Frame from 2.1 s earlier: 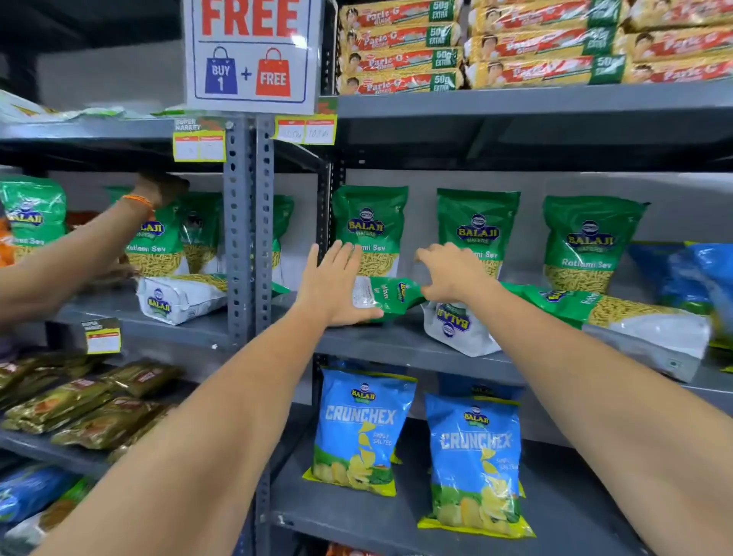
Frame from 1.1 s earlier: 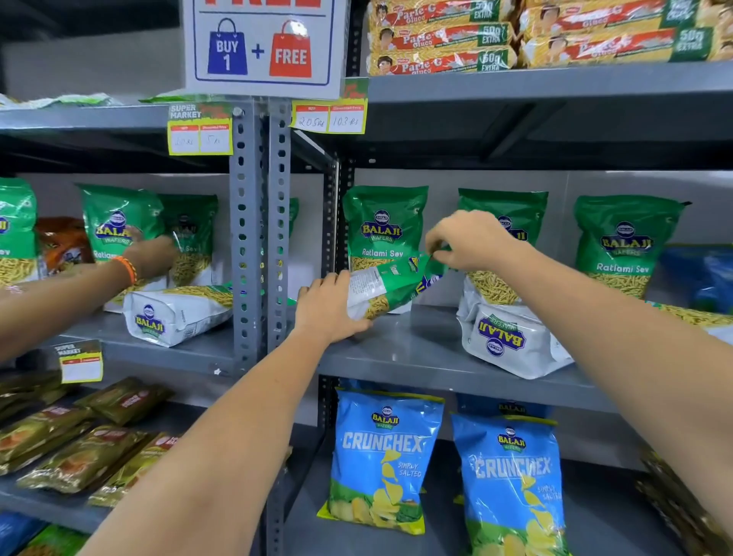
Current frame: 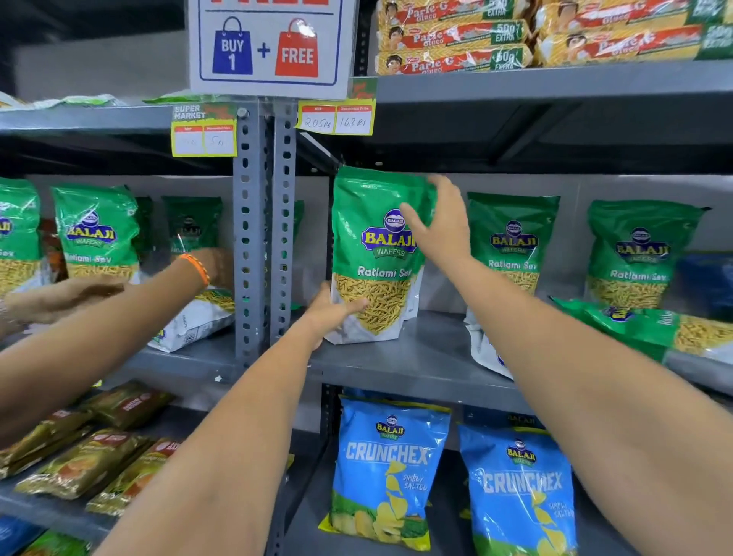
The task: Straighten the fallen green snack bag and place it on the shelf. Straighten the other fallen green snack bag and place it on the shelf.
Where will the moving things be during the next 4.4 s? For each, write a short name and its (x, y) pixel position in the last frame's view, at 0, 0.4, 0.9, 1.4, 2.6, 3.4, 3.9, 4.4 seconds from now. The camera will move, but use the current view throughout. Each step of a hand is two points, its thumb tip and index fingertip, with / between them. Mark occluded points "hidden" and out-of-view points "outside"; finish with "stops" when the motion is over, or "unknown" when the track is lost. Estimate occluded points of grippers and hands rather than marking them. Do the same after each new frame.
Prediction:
green Balaji Ratlami Sev bag: (490, 347) (490, 347) (490, 347) (490, 347) (490, 347) (490, 347) (561, 344) (551, 344)
left hand: (372, 298)/(332, 281) (357, 292)/(334, 292) (349, 290)/(342, 294) (380, 308)/(351, 289) (377, 322)/(346, 297) (543, 319)/(498, 242) (589, 366)/(556, 315) (553, 379)/(524, 311)
right hand: (402, 207)/(428, 184) (384, 299)/(405, 295) (384, 302)/(411, 290) (384, 302)/(409, 290) (393, 316)/(426, 295) (548, 293)/(559, 285) (610, 342)/(595, 336) (655, 347)/(624, 336)

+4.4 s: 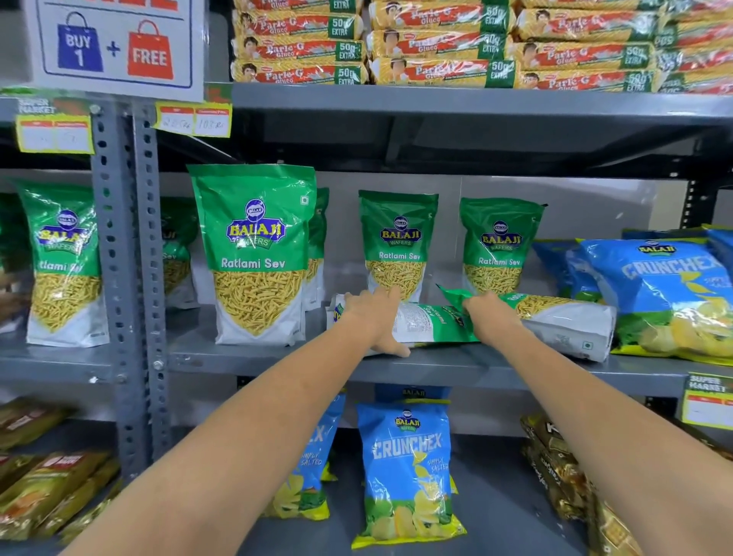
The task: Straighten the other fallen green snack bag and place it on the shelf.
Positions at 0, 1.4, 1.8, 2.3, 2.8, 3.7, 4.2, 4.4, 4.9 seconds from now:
green Balaji Ratlami Sev bag: (412, 322) (420, 314) (409, 284) (407, 257) (394, 258) (396, 257) (405, 259) stops
left hand: (408, 351)/(391, 295) (367, 325)/(362, 292) (377, 309)/(366, 281) (388, 298)/(368, 280) (389, 281)/(353, 271) (385, 313)/(359, 292) (394, 322)/(366, 293) (392, 325)/(366, 302) (407, 293)/(374, 248)
right hand: (492, 319)/(474, 312) (487, 313)/(466, 294) (470, 246)/(476, 246) (433, 201)/(460, 188) (409, 305)/(422, 283) (401, 309)/(427, 291) (415, 315)/(443, 303) (415, 316)/(442, 303) (430, 299)/(457, 286)

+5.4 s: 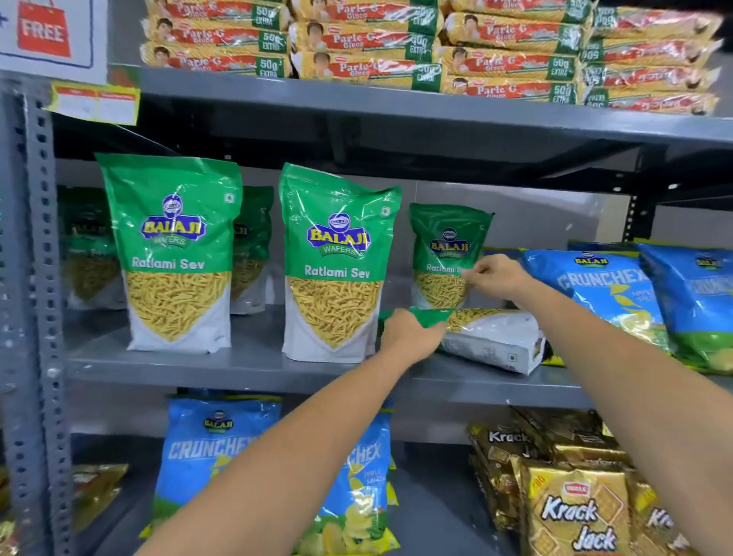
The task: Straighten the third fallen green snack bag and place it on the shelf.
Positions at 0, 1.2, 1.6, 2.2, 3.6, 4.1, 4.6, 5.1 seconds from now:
green Balaji Ratlami Sev bag: (468, 334) (479, 326) (478, 321) (474, 285) (478, 272) (487, 275) (492, 276) (496, 277)
left hand: (443, 323)/(412, 322) (478, 305)/(436, 317) (489, 303)/(422, 307) (483, 293)/(432, 270) (468, 339)/(427, 305) (477, 346)/(431, 313) (485, 349)/(442, 323) (449, 323)/(425, 313)
right hand: (461, 271)/(472, 287) (472, 304)/(477, 310) (473, 300)/(480, 307) (491, 275)/(488, 293) (478, 323)/(484, 323) (492, 329)/(494, 326) (498, 351)/(503, 333) (508, 308)/(544, 286)

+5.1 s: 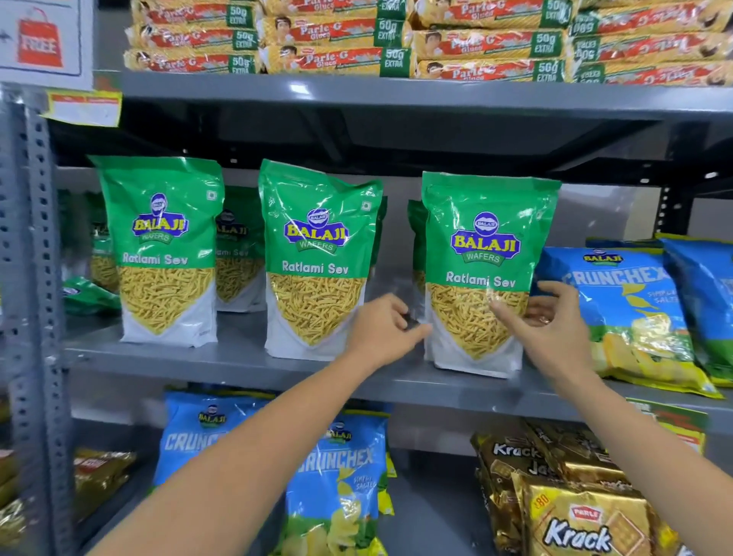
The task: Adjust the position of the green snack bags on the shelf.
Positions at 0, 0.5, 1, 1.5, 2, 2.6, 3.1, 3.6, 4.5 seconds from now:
green Balaji Ratlami Sev bag: (161, 249) (161, 249) (161, 249) (161, 249) (161, 249) (161, 249) (161, 249) (171, 252) (177, 252)
left hand: (430, 322)/(407, 312) (353, 309)/(344, 303) (466, 349)/(431, 322) (414, 309)/(402, 293) (304, 318)/(258, 281) (311, 339)/(285, 312) (203, 287)/(169, 266) (194, 321)/(113, 282) (196, 319)/(124, 284)
right hand: (490, 307)/(536, 283) (470, 337)/(521, 310) (479, 342)/(497, 317) (456, 307)/(487, 300) (317, 330)/(360, 302) (329, 333)/(369, 314) (275, 319)/(308, 312) (208, 278)/(237, 280) (190, 311)/(221, 304)

